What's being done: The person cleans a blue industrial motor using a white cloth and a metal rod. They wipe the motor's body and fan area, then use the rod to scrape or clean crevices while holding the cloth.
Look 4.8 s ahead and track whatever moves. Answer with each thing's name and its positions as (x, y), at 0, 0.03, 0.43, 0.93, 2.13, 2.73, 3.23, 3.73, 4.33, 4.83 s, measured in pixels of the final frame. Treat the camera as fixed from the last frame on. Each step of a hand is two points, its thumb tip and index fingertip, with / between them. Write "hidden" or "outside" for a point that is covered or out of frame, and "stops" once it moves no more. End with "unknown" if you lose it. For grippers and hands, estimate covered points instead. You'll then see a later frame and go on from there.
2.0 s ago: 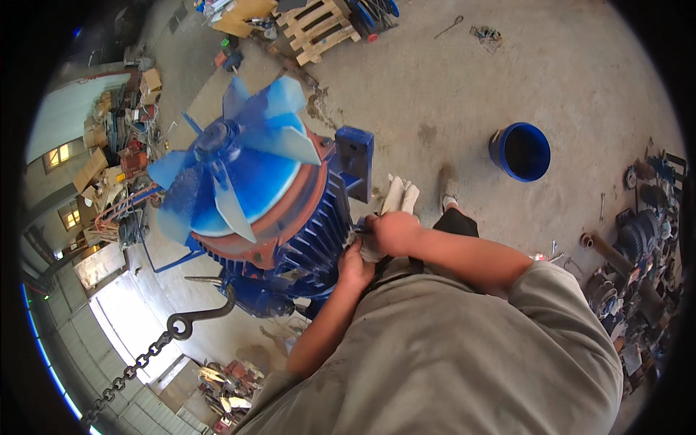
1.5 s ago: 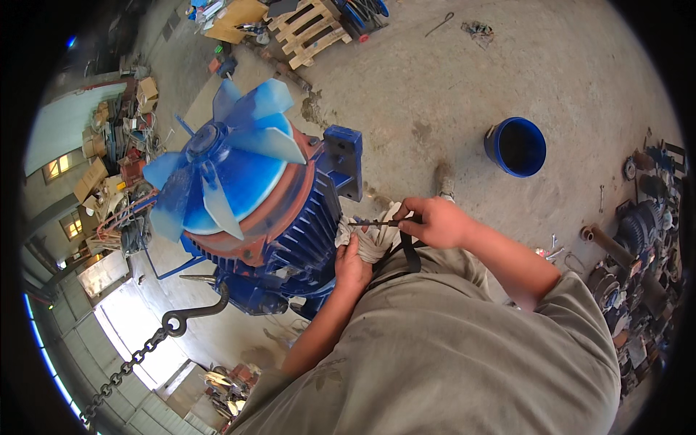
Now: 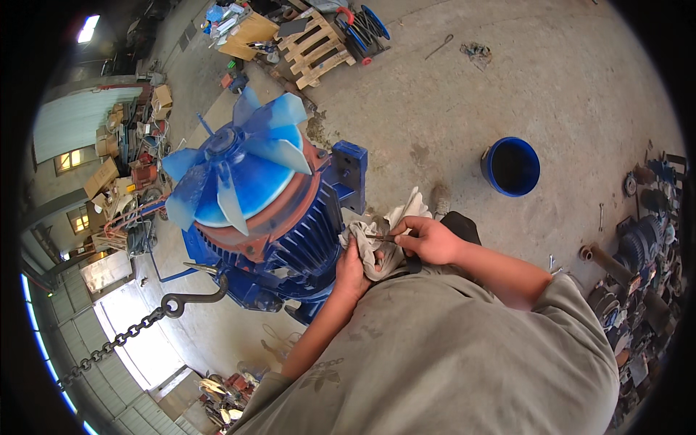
white cloth: (381, 248) (381, 248) (371, 246) (368, 239) (388, 222) (373, 156) (372, 127) (406, 130) (440, 159) (519, 241)
metal rod with dark handle: (385, 237) (385, 237) (373, 234) (372, 226) (424, 226) (429, 140) (477, 80) (527, 20) (567, 103) (480, 124)
left hand: (352, 234)/(372, 233) (351, 233)/(372, 233) (351, 233)/(366, 223) (352, 228)/(361, 218) (347, 212)/(355, 198) (321, 160)/(326, 138) (208, 117)/(236, 101) (157, 73)/(173, 31) (210, 75)/(234, 49) (421, 189)/(388, 86)
right hand: (399, 241)/(394, 239) (396, 242)/(391, 238) (371, 239)/(373, 237) (373, 233)/(375, 229) (444, 236)/(441, 227) (413, 176)/(418, 172) (456, 123)/(451, 93) (548, 37)/(492, 19) (529, 156)/(524, 143) (480, 185)/(488, 159)

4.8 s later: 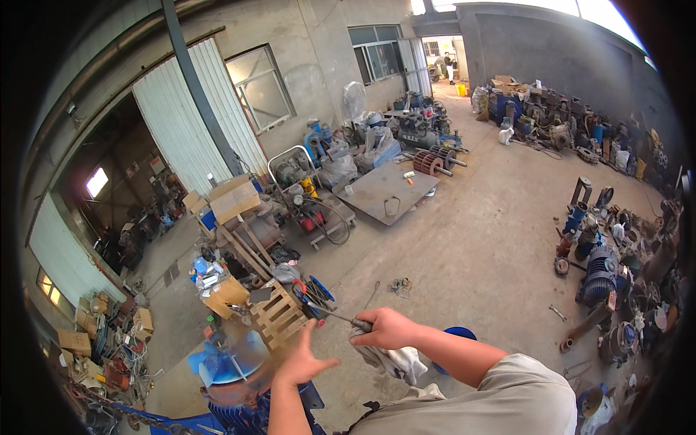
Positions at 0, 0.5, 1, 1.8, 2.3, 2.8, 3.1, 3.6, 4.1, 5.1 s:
white cloth: (394, 359) (364, 361) (364, 361) (348, 391) (344, 425) (315, 401) (318, 403) (317, 404) (316, 403) (319, 396)
metal rod with dark handle: (343, 319) (351, 307) (377, 288) (392, 359) (357, 401) (336, 388) (322, 386) (309, 384) (317, 381) (318, 370)
left hand: (339, 362)/(312, 320) (368, 362)/(367, 352) (354, 370)/(362, 369) (339, 396)/(347, 395) (315, 420)/(321, 417) (306, 405)/(306, 400) (306, 402)/(309, 398) (300, 402)/(308, 391) (297, 401)/(311, 396) (293, 392)/(296, 381)
right hand: (352, 341)/(356, 332) (341, 327)/(343, 321) (369, 314)/(373, 316) (402, 373)/(397, 364) (373, 403)/(367, 402) (353, 389)/(348, 392) (336, 388)/(334, 388) (322, 386)/(319, 382) (329, 384)/(327, 382) (329, 376)/(326, 372)

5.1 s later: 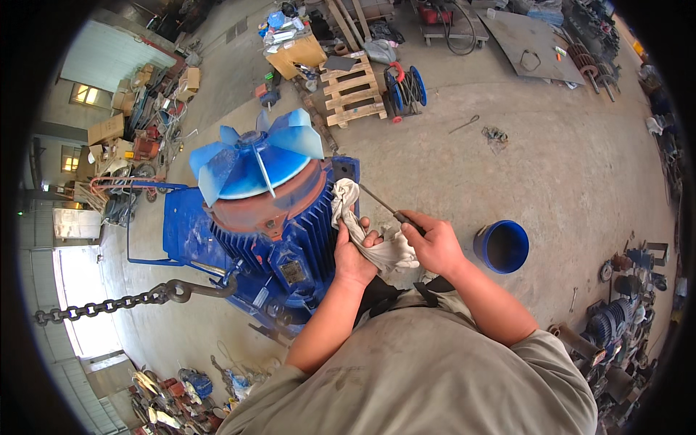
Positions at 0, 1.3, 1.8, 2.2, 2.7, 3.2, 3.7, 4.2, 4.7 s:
white cloth: (370, 239) (373, 242) (395, 258) (364, 232) (355, 230) (357, 235) (377, 264) (371, 272) (347, 222)
metal rod with dark handle: (391, 210) (351, 182) (348, 224) (395, 201) (364, 192) (367, 190) (341, 225) (352, 226) (360, 226)
left hand: (340, 219)/(351, 205) (356, 229)/(372, 217) (364, 224)/(378, 226) (366, 235)/(370, 226) (344, 230)/(340, 218) (354, 236)/(351, 223) (347, 245)/(359, 241) (351, 248)/(355, 243) (362, 241)/(362, 231)
right hand: (403, 229)/(399, 216) (372, 180)/(377, 180) (361, 213)/(361, 210) (417, 208)/(410, 203) (382, 201)/(372, 194) (387, 196)/(377, 192) (363, 231)/(363, 226) (375, 238)/(374, 234) (379, 243)/(379, 239)

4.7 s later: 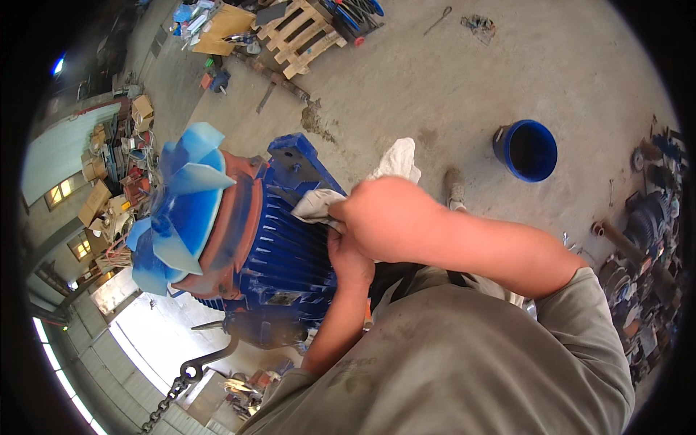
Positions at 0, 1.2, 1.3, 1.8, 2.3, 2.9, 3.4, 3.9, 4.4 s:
white cloth: (324, 204) (372, 237) (368, 235) (363, 228) (366, 225) (375, 211) (376, 214) (378, 215) (364, 226)
metal rod with dark handle: (332, 219) (391, 221) (377, 216) (375, 198) (352, 196) (305, 193) (274, 192) (307, 211) (294, 216)
left hand: (348, 222)/(347, 206) (328, 237)/(324, 219) (325, 232)/(322, 214) (326, 227)/(330, 210) (334, 209)/(346, 192) (333, 208)/(353, 189) (321, 206)/(342, 190) (337, 219)/(350, 206) (328, 232)/(332, 217)
right hand: (362, 232)/(362, 224) (416, 231)/(404, 218) (404, 226)/(393, 214) (391, 201)/(381, 187) (381, 209)/(366, 191) (317, 175)/(315, 169) (283, 172)/(286, 169) (314, 204)/(317, 195) (300, 200)/(300, 197)

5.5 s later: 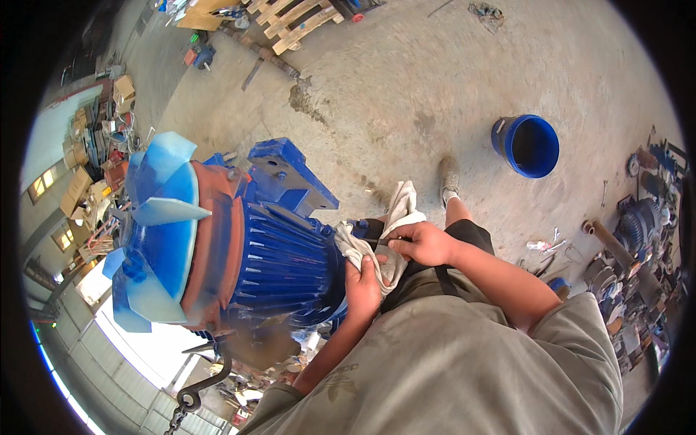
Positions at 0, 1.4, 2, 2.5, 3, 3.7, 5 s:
white cloth: (386, 245) (503, 230) (513, 252) (468, 257) (431, 264) (384, 262) (382, 248)
metal rod with dark handle: (381, 240) (523, 239) (599, 207) (523, 203) (473, 192) (393, 230) (396, 233)
left hand: (365, 257)/(369, 251) (509, 253)/(505, 218) (494, 282)/(501, 259) (460, 281)/(425, 231) (405, 270)/(401, 262) (357, 251)/(361, 246) (360, 238)/(360, 226)
right hand: (389, 246)/(385, 244) (539, 250)/(518, 228) (584, 249)/(570, 216) (504, 226)/(498, 227) (459, 223)/(458, 223) (414, 250)/(410, 235) (414, 244)/(408, 229)

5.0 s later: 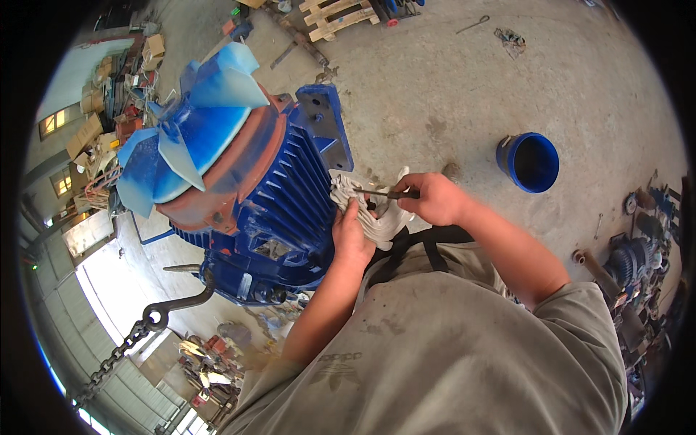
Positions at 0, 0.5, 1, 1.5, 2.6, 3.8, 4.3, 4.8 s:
white cloth: (372, 212) (366, 217) (371, 209) (342, 156) (360, 222) (352, 218) (404, 182) (356, 205)
metal rod with dark handle: (387, 194) (369, 207) (372, 193) (368, 158) (378, 217) (355, 206) (402, 228) (379, 202)
left hand: (352, 198)/(354, 188) (343, 200)/(360, 191) (355, 187)/(367, 177) (350, 147)/(360, 137) (336, 206)/(347, 196) (340, 190)/(357, 184) (383, 206)/(383, 189) (335, 196)/(345, 185)
right hand: (402, 206)/(398, 194) (374, 216)/(371, 207) (379, 199)/(376, 198) (380, 174)/(372, 161) (399, 233)/(391, 218) (361, 215)/(367, 229) (406, 241)/(390, 219) (403, 221)/(389, 211)

